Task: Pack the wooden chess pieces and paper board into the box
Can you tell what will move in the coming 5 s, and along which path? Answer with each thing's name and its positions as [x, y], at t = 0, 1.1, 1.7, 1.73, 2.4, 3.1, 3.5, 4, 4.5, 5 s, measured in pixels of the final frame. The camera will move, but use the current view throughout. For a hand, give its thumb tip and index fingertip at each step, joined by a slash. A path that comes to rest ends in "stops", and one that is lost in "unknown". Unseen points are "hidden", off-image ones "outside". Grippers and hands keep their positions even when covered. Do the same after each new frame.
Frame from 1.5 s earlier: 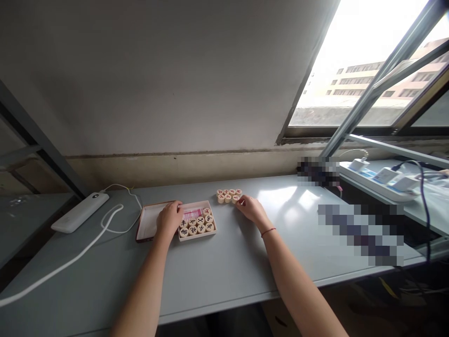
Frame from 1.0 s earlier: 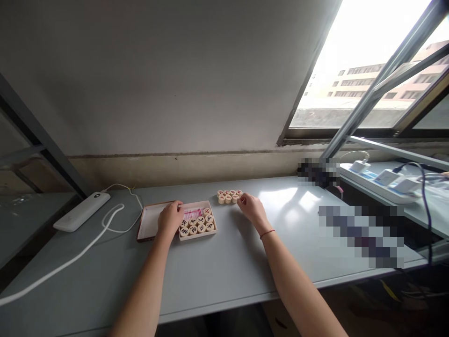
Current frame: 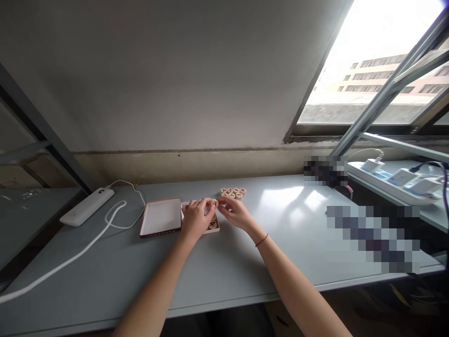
round wooden chess piece: [213, 202] [219, 202] [246, 199] stops
round wooden chess piece: [187, 222] [187, 222] [187, 222] [187, 222] [187, 222] [187, 222] [187, 220] [187, 218] [186, 210] [193, 205]
left hand: [212, 206]/[213, 204] [216, 205]/[219, 198] [212, 205]/[215, 198] [212, 205]/[215, 198] [181, 200]/[183, 197] [186, 204]/[188, 206] [189, 214]/[190, 219] [189, 217]/[192, 219] [191, 212]/[192, 207] [198, 209]/[196, 202]
right hand: [219, 207]/[214, 204] [222, 203]/[220, 208] [249, 199]/[255, 207] [249, 198]/[255, 207] [248, 202]/[249, 206] [213, 207]/[217, 218] [212, 207]/[215, 217] [213, 207]/[216, 217] [213, 208]/[212, 209] [220, 203]/[218, 204]

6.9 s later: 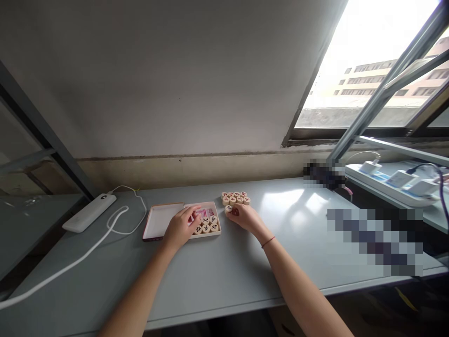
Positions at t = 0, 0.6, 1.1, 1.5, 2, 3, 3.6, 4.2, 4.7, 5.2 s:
round wooden chess piece: [198, 223] [198, 223] [197, 221] [196, 220] [203, 211] [219, 215] [237, 207] stops
round wooden chess piece: [205, 222] [205, 222] [205, 222] [205, 222] [205, 222] hidden hidden hidden hidden [214, 214]
left hand: [198, 216]/[202, 209] [193, 216]/[199, 214] [198, 220]/[197, 225] [199, 218]/[198, 218] [203, 214]/[202, 212] [215, 225]/[214, 212] [208, 221]/[208, 204] [207, 217]/[206, 220] [208, 220]/[208, 221] [216, 217]/[217, 214]
right hand: [229, 214]/[235, 217] [228, 211]/[232, 216] [209, 234]/[211, 214] [210, 225]/[210, 212] [230, 206]/[231, 210] [224, 212]/[225, 218] [239, 207]/[248, 214] [231, 216]/[226, 216] [222, 218]/[213, 217] [218, 216]/[217, 218]

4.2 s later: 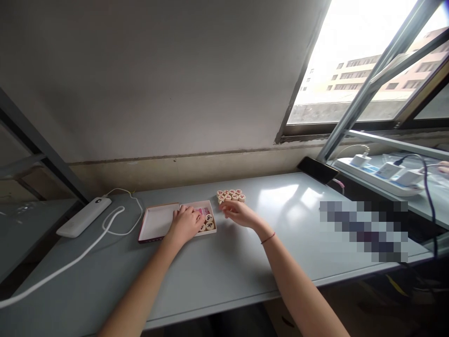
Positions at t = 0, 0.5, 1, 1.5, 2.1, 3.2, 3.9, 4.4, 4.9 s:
round wooden chess piece: hidden hidden [213, 215] [238, 203] hidden hidden hidden hidden hidden
round wooden chess piece: hidden hidden [208, 213] [204, 212] [212, 218] [236, 204] stops
round wooden chess piece: [208, 218] [208, 218] [208, 218] [208, 218] [208, 218] [208, 218] [212, 217] [215, 209] [244, 206]
left hand: [202, 216]/[202, 219] [203, 218]/[204, 220] [210, 215]/[212, 212] [205, 215]/[208, 208] [216, 222]/[217, 214] [202, 215]/[205, 215] [211, 216]/[209, 217] [210, 215]/[211, 211] [200, 209]/[202, 202]
right hand: [226, 213]/[221, 214] [217, 216]/[208, 215] [213, 215]/[211, 216] [241, 205]/[246, 212] [217, 218]/[223, 224] [238, 211]/[244, 214] [213, 233]/[210, 214] [218, 212]/[220, 215] [244, 207]/[254, 212]

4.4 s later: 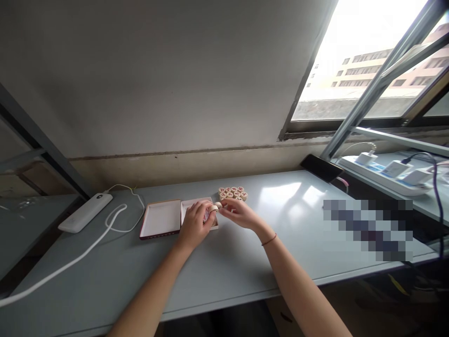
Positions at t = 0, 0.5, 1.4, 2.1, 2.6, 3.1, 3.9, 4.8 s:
round wooden chess piece: [217, 206] [247, 204] [248, 202] [245, 202] [246, 201] [245, 201] hidden [245, 200]
left hand: [213, 212]/[213, 208] [203, 206]/[205, 199] [207, 212]/[208, 207] [181, 211]/[186, 207] [182, 211]/[186, 208] [182, 211]/[186, 208] [186, 212]/[188, 210] [191, 235]/[192, 227]
right hand: [220, 209]/[222, 213] [247, 205]/[256, 210] [249, 200]/[255, 207] [247, 209]/[253, 211] [248, 206]/[247, 202] [248, 206]/[248, 203] [228, 206]/[229, 210] [213, 213]/[219, 224]

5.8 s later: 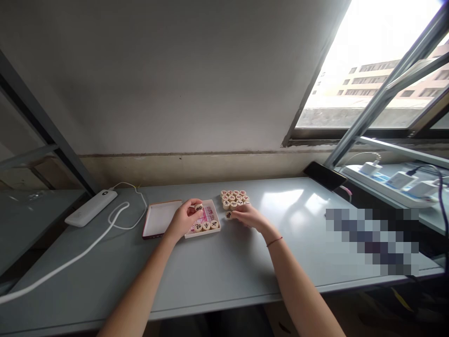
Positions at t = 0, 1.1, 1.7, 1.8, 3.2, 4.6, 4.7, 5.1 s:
round wooden chess piece: [199, 207] [226, 214] [226, 213] [225, 213] hidden [228, 211] stops
round wooden chess piece: [199, 227] [199, 227] [199, 227] [199, 227] [199, 227] [200, 207] [199, 208] [209, 213]
left hand: [204, 212]/[202, 206] [206, 212]/[211, 212] [206, 212]/[209, 212] [206, 212]/[209, 212] [198, 217]/[200, 223] [202, 210]/[203, 204] [203, 212]/[204, 204] [213, 219]/[213, 210]
right hand: [232, 216]/[241, 219] [227, 212]/[233, 220] [223, 219]/[229, 217] [224, 217]/[228, 216] [219, 225]/[221, 221] [243, 213]/[247, 218] [240, 216]/[245, 221] [231, 211]/[241, 220]

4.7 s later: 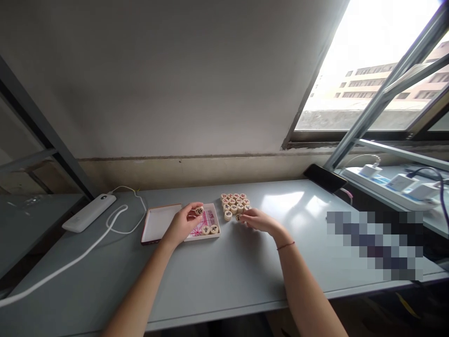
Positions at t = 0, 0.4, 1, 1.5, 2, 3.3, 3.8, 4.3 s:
round wooden chess piece: [199, 212] [209, 216] [236, 216] stops
round wooden chess piece: [206, 230] [206, 230] [206, 230] [206, 230] [206, 230] [205, 211] [207, 215] [241, 211]
left hand: [203, 216]/[203, 207] [213, 222]/[213, 213] [213, 221]/[215, 217] [208, 220]/[213, 218] [215, 237]/[210, 226] [208, 216]/[208, 213] [211, 219]/[211, 211] [219, 224]/[218, 210]
right hand: [240, 219]/[245, 224] [231, 214]/[241, 223] [238, 212]/[246, 218] [235, 222]/[247, 223] [232, 226]/[236, 224] [242, 210]/[248, 217] [239, 210]/[249, 220] [237, 204]/[245, 215]

